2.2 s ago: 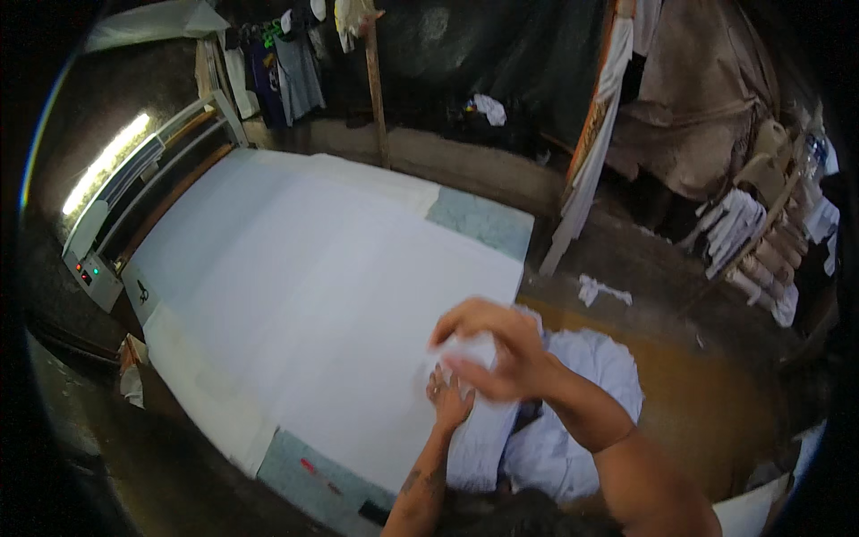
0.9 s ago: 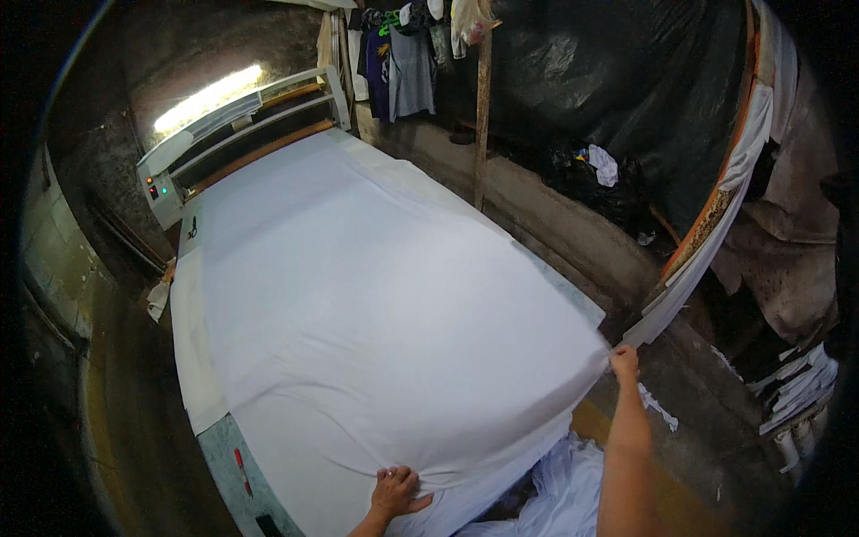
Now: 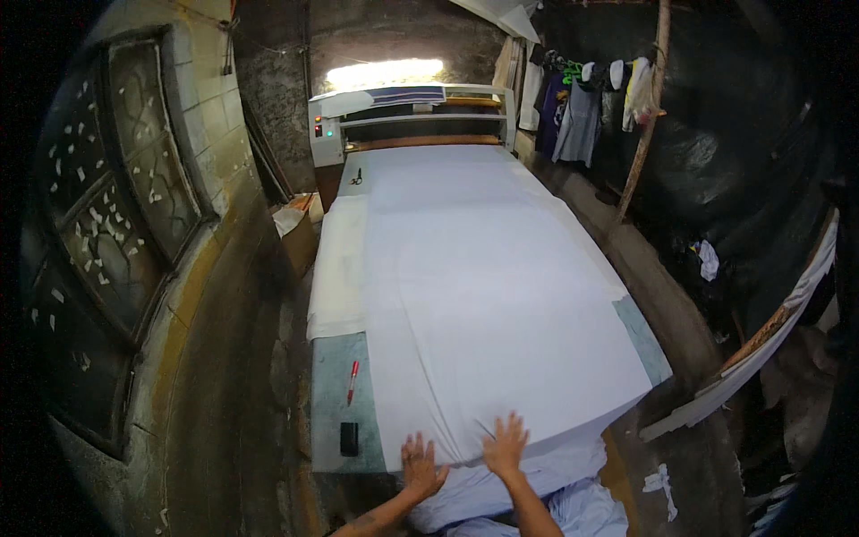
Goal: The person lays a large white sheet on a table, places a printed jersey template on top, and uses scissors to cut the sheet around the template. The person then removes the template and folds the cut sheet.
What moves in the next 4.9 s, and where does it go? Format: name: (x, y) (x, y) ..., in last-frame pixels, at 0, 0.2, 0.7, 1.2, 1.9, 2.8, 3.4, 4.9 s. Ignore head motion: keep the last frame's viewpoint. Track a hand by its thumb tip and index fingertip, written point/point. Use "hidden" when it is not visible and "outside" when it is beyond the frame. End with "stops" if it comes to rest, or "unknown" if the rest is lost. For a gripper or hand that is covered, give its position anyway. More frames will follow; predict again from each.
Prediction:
large white fabric sheet: (483, 302) (482, 285) (467, 270) (475, 269) (458, 233) stops
navy printed jersey template: hidden hidden hidden hidden (349, 256) (369, 239) (367, 248) (351, 242)
left hand: (460, 469)/(449, 445) (438, 499)/(422, 467) (313, 478)/(331, 479) (294, 369)/(305, 377) (366, 270)/(369, 271) (381, 261)/(378, 262) (366, 266)/(365, 268) (342, 279)/(352, 271)
right hand: (497, 437)/(513, 416) (439, 449)/(455, 428) (407, 457)/(432, 444) (416, 417)/(426, 411) (358, 289)/(366, 286) (352, 282)/(364, 273) (354, 284)/(355, 285) (327, 253)/(331, 250)

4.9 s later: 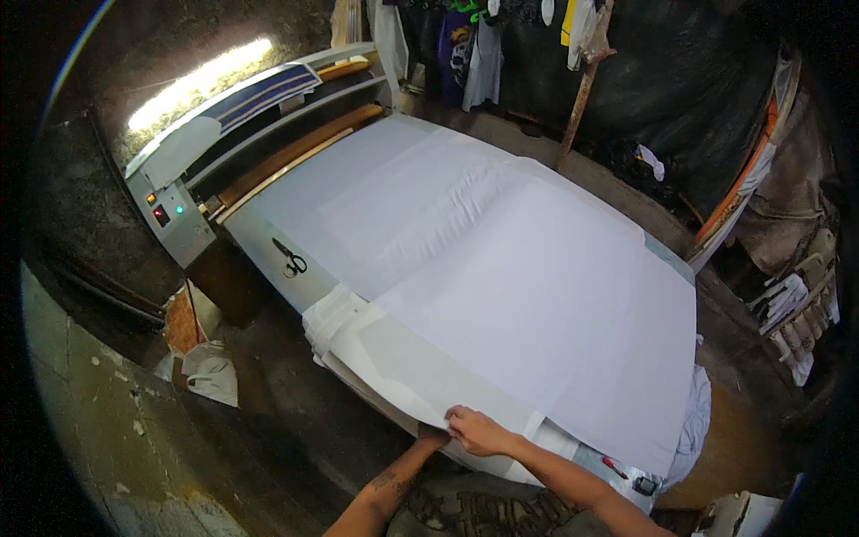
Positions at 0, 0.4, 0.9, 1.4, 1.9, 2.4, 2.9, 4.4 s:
navy printed jersey template: (429, 376) (412, 409) (483, 267) (456, 276) (421, 281) (472, 284) (425, 241) (429, 225)
left hand: (459, 420)/(451, 401) (432, 453)/(421, 437) (446, 478)/(432, 463) (452, 383)/(435, 380) (347, 363)/(343, 346) (378, 303)/(374, 275) (350, 284)/(344, 271) (329, 243)/(337, 228)
right hand: (456, 425)/(450, 415) (333, 384)/(338, 386) (673, 181)/(650, 175) (511, 394)/(516, 388) (533, 369)/(544, 371) (511, 421)/(529, 425) (359, 305)/(365, 304) (442, 301)/(443, 303)

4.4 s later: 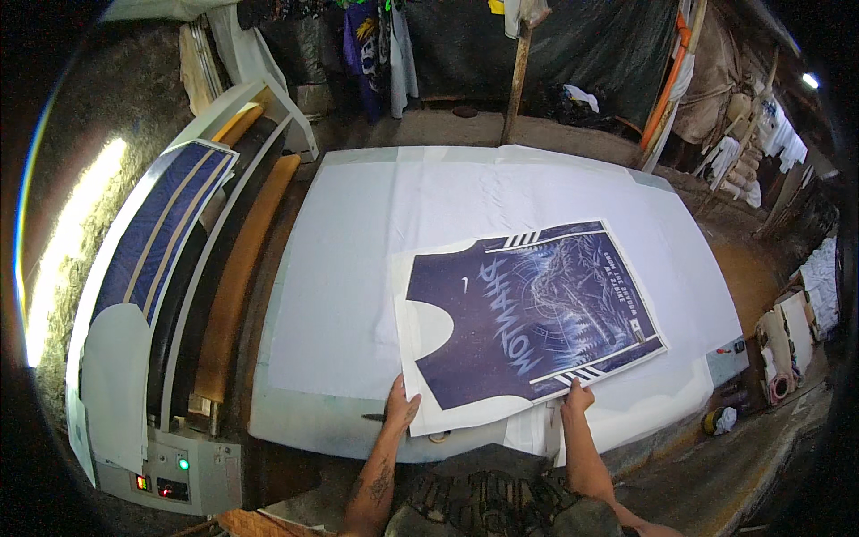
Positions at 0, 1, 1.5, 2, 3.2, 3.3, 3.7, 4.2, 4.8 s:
navy printed jersey template: (523, 320) (535, 304) (521, 306) (524, 314) (518, 303) (519, 302) (522, 304) (527, 297) (530, 296)
black scissors: (378, 418) (416, 421) (537, 419) (526, 388) (450, 400) (446, 403) (434, 389) (418, 332) (416, 271)
left hand: (420, 397)/(407, 373) (411, 381)/(420, 367) (488, 379)/(482, 378) (488, 383)/(484, 383) (414, 368)/(407, 367) (417, 370)/(409, 365) (423, 377)/(417, 374) (423, 390)/(422, 386) (408, 422)/(405, 421)
right hand: (574, 379)/(574, 379) (435, 436)/(436, 427) (557, 419)/(550, 445) (534, 387)/(546, 400) (462, 409)/(474, 428) (453, 407)/(457, 430) (438, 397)/(442, 420) (420, 333)/(416, 363) (412, 264)/(405, 286)

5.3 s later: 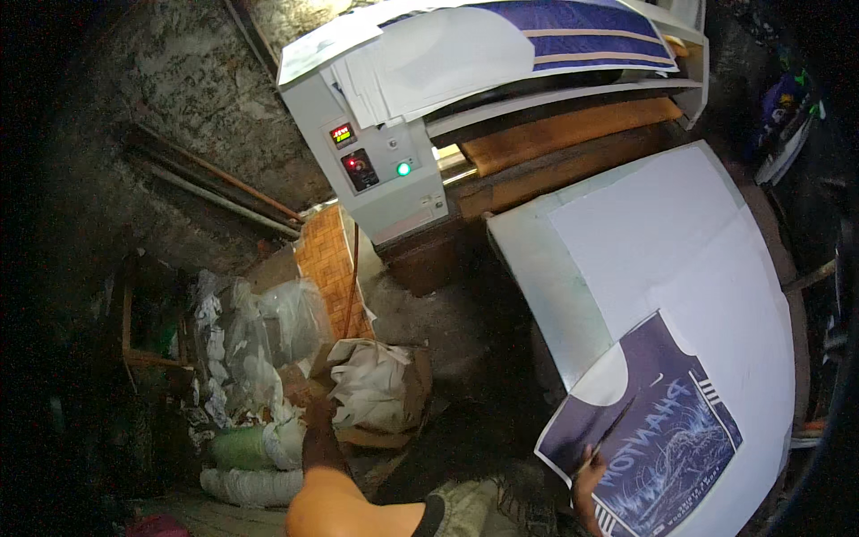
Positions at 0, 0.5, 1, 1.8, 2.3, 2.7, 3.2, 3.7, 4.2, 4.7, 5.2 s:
navy printed jersey template: (651, 430) (651, 430) (647, 460) (653, 468) (645, 478) (643, 480) (646, 479) (657, 475) (661, 462) (661, 462) (653, 469)
black scissors: (607, 432) (575, 494) (600, 523) (612, 512) (535, 444) (550, 440) (564, 442) (616, 442) (563, 374) (552, 377) (552, 377)
left hand: (332, 401)/(322, 398) (478, 377)/(477, 384) (600, 379)/(599, 374) (592, 417)/(591, 410) (589, 432)/(587, 427) (589, 431)/(588, 427) (579, 431)/(578, 426) (578, 434)/(577, 427) (396, 364)/(390, 361) (461, 310)/(453, 298) (587, 287)/(587, 263)
right hand: (592, 445)/(588, 455) (567, 483)/(562, 490) (580, 518)/(577, 523) (588, 520)/(589, 524) (530, 462)/(514, 447) (550, 456)/(532, 442) (571, 456)/(549, 453) (617, 456)/(607, 465) (558, 396)/(571, 397) (567, 405)/(576, 406) (554, 522)/(560, 529)

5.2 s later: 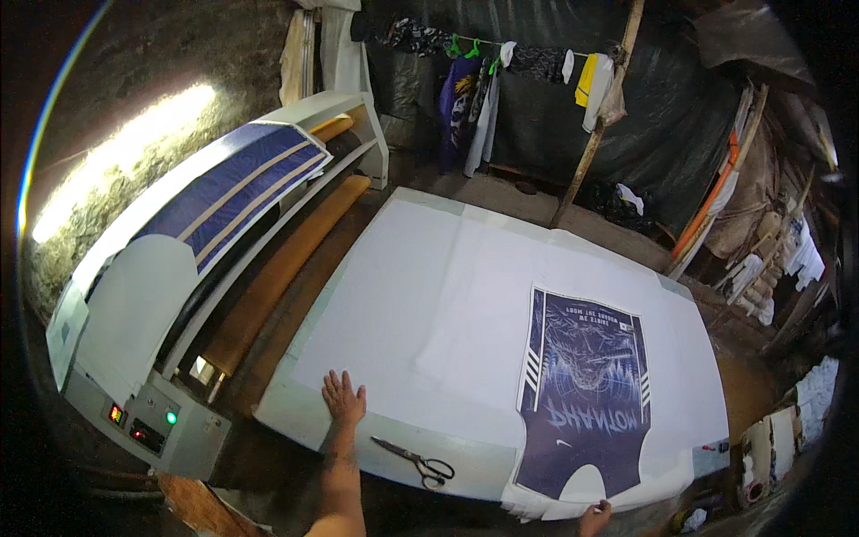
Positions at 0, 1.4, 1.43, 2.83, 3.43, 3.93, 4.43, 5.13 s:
navy printed jersey template: (584, 400) (489, 266) (489, 266) (614, 389) (657, 385) (730, 314) (686, 346) (689, 355)
left hand: (362, 388)/(342, 372) (344, 359)/(330, 341) (341, 360)/(327, 342) (507, 426)/(493, 413) (534, 439)/(525, 416) (532, 411)/(513, 386) (588, 440)/(595, 432) (577, 448)/(579, 446)
right hand: (591, 502)/(602, 496) (393, 232)/(401, 223) (388, 231)/(396, 221) (596, 498)/(602, 503) (739, 402)/(741, 405) (691, 253)/(685, 242) (601, 443)/(602, 440) (621, 469)/(620, 462)

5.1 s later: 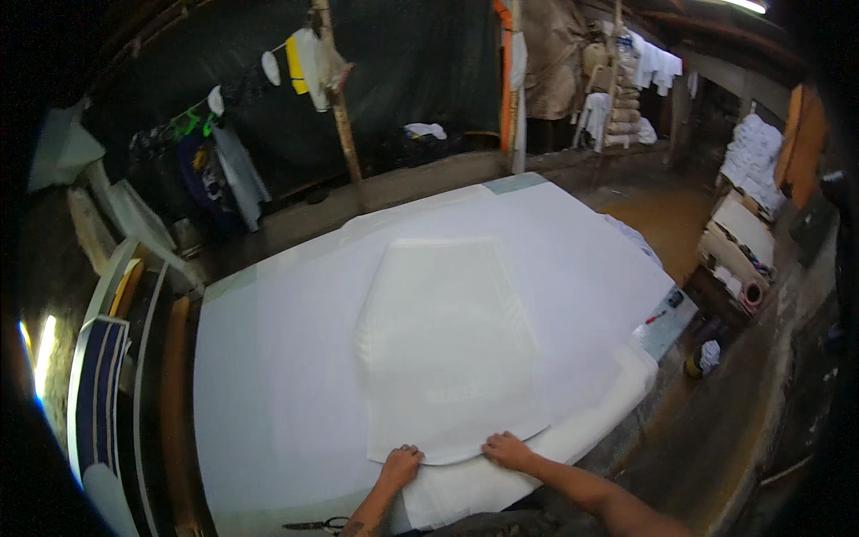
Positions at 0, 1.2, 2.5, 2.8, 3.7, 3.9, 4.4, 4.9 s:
navy printed jersey template: (450, 352) (388, 354) (408, 321) (433, 305) (491, 284) stops
left hand: (420, 462)/(423, 458) (330, 471)/(340, 456) (377, 418)/(366, 420) (373, 419)/(360, 420) (566, 324)/(551, 320) (572, 316)/(556, 313) (520, 350)/(498, 356) (553, 326)/(528, 325)
right hand: (491, 456)/(485, 450) (455, 372)/(461, 359) (527, 328)/(531, 322) (528, 334)/(528, 327) (631, 272)/(631, 269) (637, 266)/(638, 263) (636, 267)/(636, 263) (652, 337)/(645, 330)

